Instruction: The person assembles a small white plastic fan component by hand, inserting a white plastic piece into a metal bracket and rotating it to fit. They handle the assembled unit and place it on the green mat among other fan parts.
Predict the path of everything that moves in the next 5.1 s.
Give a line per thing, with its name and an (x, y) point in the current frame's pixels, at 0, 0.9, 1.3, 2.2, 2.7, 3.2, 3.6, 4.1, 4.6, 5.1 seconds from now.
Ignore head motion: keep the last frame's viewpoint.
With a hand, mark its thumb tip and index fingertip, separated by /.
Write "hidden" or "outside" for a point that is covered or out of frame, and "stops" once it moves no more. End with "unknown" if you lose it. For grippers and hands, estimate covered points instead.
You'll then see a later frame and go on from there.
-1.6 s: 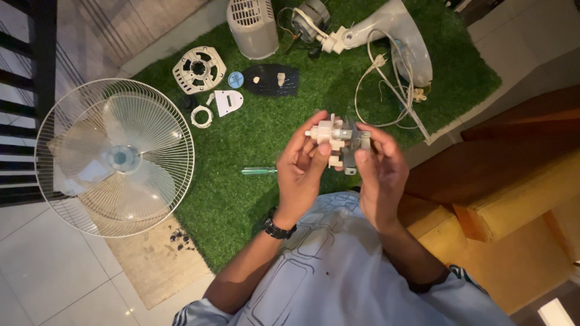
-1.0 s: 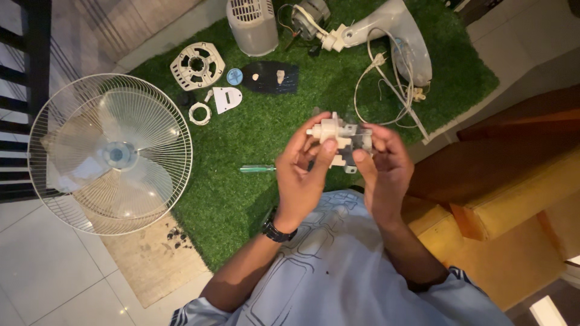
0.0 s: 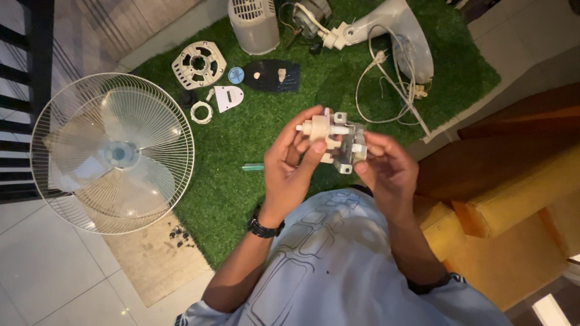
white plastic gearbox housing: (318, 129) (321, 140) (325, 146) (317, 151) (319, 151) (314, 149) (318, 146) (324, 140) (331, 142) (333, 143)
grey metal bracket: (348, 144) (347, 152) (348, 161) (343, 164) (347, 159) (340, 159) (344, 154) (348, 151) (356, 147) (355, 149)
white plastic shaft pin: (301, 128) (302, 134) (305, 137) (299, 144) (296, 142) (298, 140) (300, 139) (302, 137) (314, 143) (316, 144)
left hand: (323, 144)/(318, 109) (297, 133)/(301, 126) (306, 140)/(306, 132) (297, 140)/(292, 140) (301, 147)/(293, 143) (295, 141)/(293, 143) (301, 137)/(297, 138) (329, 160)/(306, 140) (338, 166)/(313, 144) (333, 167)/(315, 145)
right hand: (354, 162)/(365, 129) (349, 177)/(371, 133) (348, 184)/(369, 138) (346, 189)/(362, 141) (350, 180)/(358, 139) (343, 180)/(345, 139) (354, 180)/(343, 133) (357, 170)/(350, 129) (369, 161)/(348, 130) (364, 175)/(352, 128)

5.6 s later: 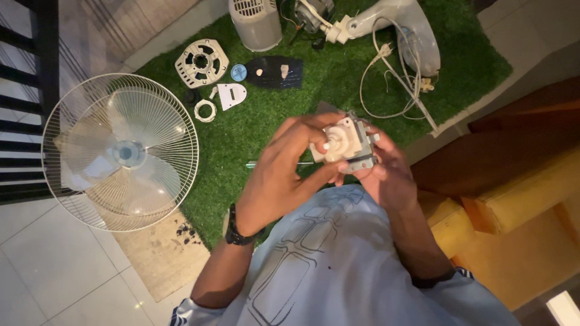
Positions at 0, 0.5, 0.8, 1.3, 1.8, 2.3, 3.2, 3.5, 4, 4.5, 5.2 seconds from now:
white plastic gearbox housing: (340, 141) (334, 132) (332, 129) (330, 137) (331, 137) (333, 142) (339, 164) (336, 157) (335, 171) (350, 199) (343, 159)
grey metal bracket: (363, 146) (357, 145) (355, 146) (349, 152) (351, 153) (353, 159) (362, 157) (357, 153) (358, 169) (375, 190) (366, 166)
white plastic shaft pin: (327, 146) (317, 131) (311, 125) (305, 129) (306, 130) (306, 138) (310, 162) (307, 154) (305, 169) (321, 199) (307, 145)
left hand: (344, 169)/(322, 149) (339, 154)/(314, 136) (339, 146)/(315, 132) (335, 148)/(310, 138) (333, 159)/(329, 120) (329, 154)/(330, 124) (346, 189)/(338, 142) (341, 184)/(337, 133) (338, 200)/(336, 146) (349, 227)/(346, 177) (325, 156)/(331, 135)
right hand: (377, 168)/(352, 125) (365, 170)/(356, 120) (352, 175)/(358, 121) (336, 180)/(355, 127) (337, 181)/(357, 130) (337, 189)/(358, 134) (343, 187)/(369, 154) (342, 184)/(364, 147) (345, 190)/(366, 163) (357, 220)/(386, 189) (354, 200)/(373, 136)

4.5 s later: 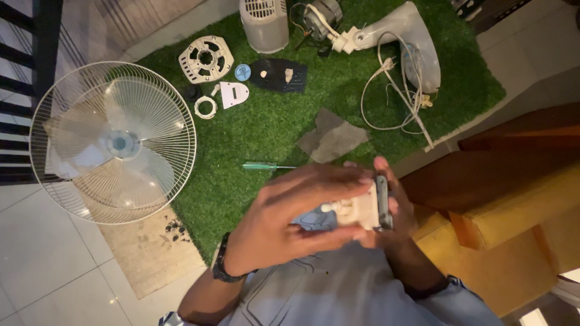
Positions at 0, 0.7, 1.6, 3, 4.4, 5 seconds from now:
white plastic gearbox housing: (358, 209) (352, 170) (348, 161) (330, 90) (60, 93) outside
grey metal bracket: (383, 203) (375, 178) (376, 160) (333, 51) (27, 66) outside
white plastic shaft pin: (328, 207) (317, 153) (317, 149) (347, 131) (103, 130) (29, 126)
left hand: (358, 238)/(361, 189) (337, 166)/(342, 145) (349, 147)/(343, 109) (329, 115)/(308, 45) (35, 109)/outside outside
right hand: (359, 230)/(392, 202) (359, 211)/(381, 148) (390, 187)/(380, 132) (438, 18)/(343, 39) outside/(61, 34) outside

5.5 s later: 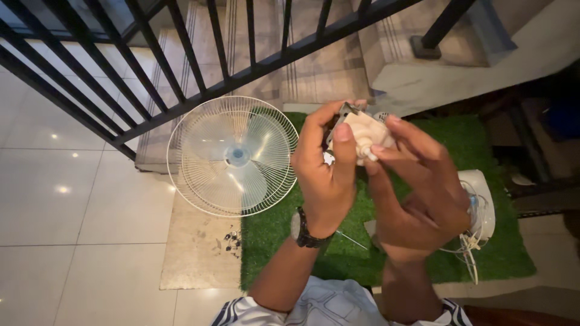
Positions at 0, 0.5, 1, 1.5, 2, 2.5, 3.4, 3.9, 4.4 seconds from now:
white plastic gearbox housing: (365, 135) (363, 135) (389, 149) (355, 139) (388, 133) (365, 166) (369, 176) (370, 172) (362, 160)
grey metal bracket: (348, 112) (344, 120) (366, 142) (350, 161) (379, 159) (353, 191) (351, 194) (353, 193) (354, 189)
white plastic shaft pin: (371, 155) (377, 154) (406, 163) (348, 115) (399, 97) (367, 129) (373, 133) (373, 133) (368, 119)
left hand: (346, 126)/(346, 110) (363, 137)/(354, 102) (391, 169)/(367, 105) (331, 130)/(340, 103) (342, 156)/(356, 109) (313, 214)/(364, 137) (305, 194)/(354, 145) (322, 205)/(363, 156) (305, 164)/(346, 145)
right hand: (369, 156)/(382, 145) (378, 148)/(382, 146) (411, 165)/(419, 158) (344, 173)/(372, 125) (395, 181)/(406, 133) (384, 209)/(378, 149) (351, 221)/(397, 169) (369, 213)/(394, 175) (408, 207)/(382, 167)

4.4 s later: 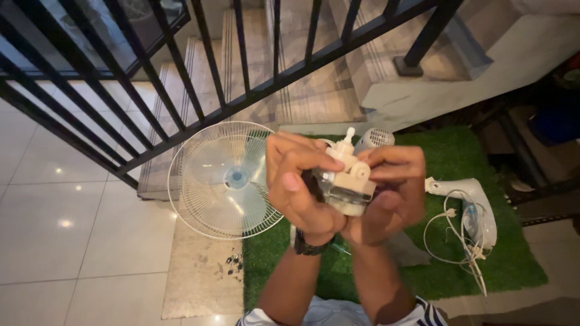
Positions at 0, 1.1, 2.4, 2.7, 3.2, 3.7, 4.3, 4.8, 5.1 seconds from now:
white plastic gearbox housing: (349, 170) (339, 167) (340, 147) (350, 156) (347, 165) (338, 167) (346, 155) (331, 165) (338, 162)
grey metal bracket: (344, 197) (339, 191) (349, 170) (355, 179) (353, 185) (344, 187) (337, 173) (310, 167) (314, 184)
white plastic shaft pin: (350, 134) (337, 127) (334, 123) (342, 129) (337, 139) (325, 141) (349, 130) (321, 146) (324, 163)
left hand: (298, 176)/(334, 159) (289, 170)/(320, 159) (288, 124)/(316, 144) (307, 137)/(324, 153) (304, 151)/(324, 166) (288, 146)/(317, 164) (338, 167)/(319, 134) (316, 162)/(316, 146) (312, 160)/(316, 158)
right hand: (392, 207)/(369, 177) (383, 187)/(366, 183) (384, 145)/(362, 149) (398, 152)/(370, 158) (393, 161)/(368, 166) (381, 155)/(361, 164) (368, 156)/(372, 163) (322, 188)/(329, 147) (332, 179)/(340, 147)

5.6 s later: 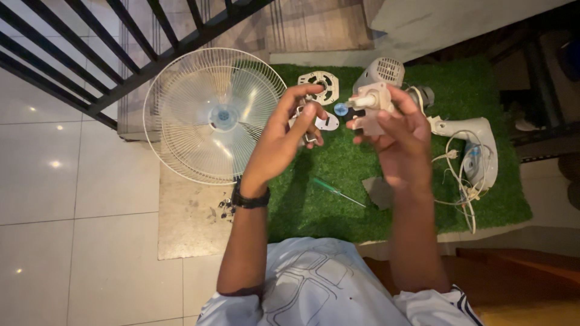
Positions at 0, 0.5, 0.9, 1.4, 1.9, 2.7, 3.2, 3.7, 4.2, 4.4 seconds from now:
white plastic gearbox housing: (373, 107) (378, 147) (367, 174) (350, 184) (348, 182) (359, 180) (352, 184) (325, 208) (314, 212) (313, 213)
grey metal bracket: (305, 125) (316, 171) (310, 182) (305, 174) stops
white plastic shaft pin: (361, 101) (376, 140) (365, 169) (343, 181) (342, 180) (320, 197) (319, 212) hidden hidden hidden
left hand: (313, 108)/(321, 90) (314, 173)/(320, 170) (310, 183)/(313, 178) (344, 185)/(340, 177) (339, 186)/(335, 184) (310, 197)/(311, 200) (318, 189)/(314, 186) (321, 211)/(319, 205) (310, 213)/(307, 209) (308, 216)/(305, 211)
right hand: (383, 115)/(380, 87) (401, 143)/(370, 133) (381, 175)/(365, 162) (354, 190)/(353, 172) (358, 183)/(352, 173) (371, 177)/(357, 172) (364, 183)/(353, 174) (332, 206)/(326, 197) (321, 210)/(313, 202) (321, 210)/(312, 203)

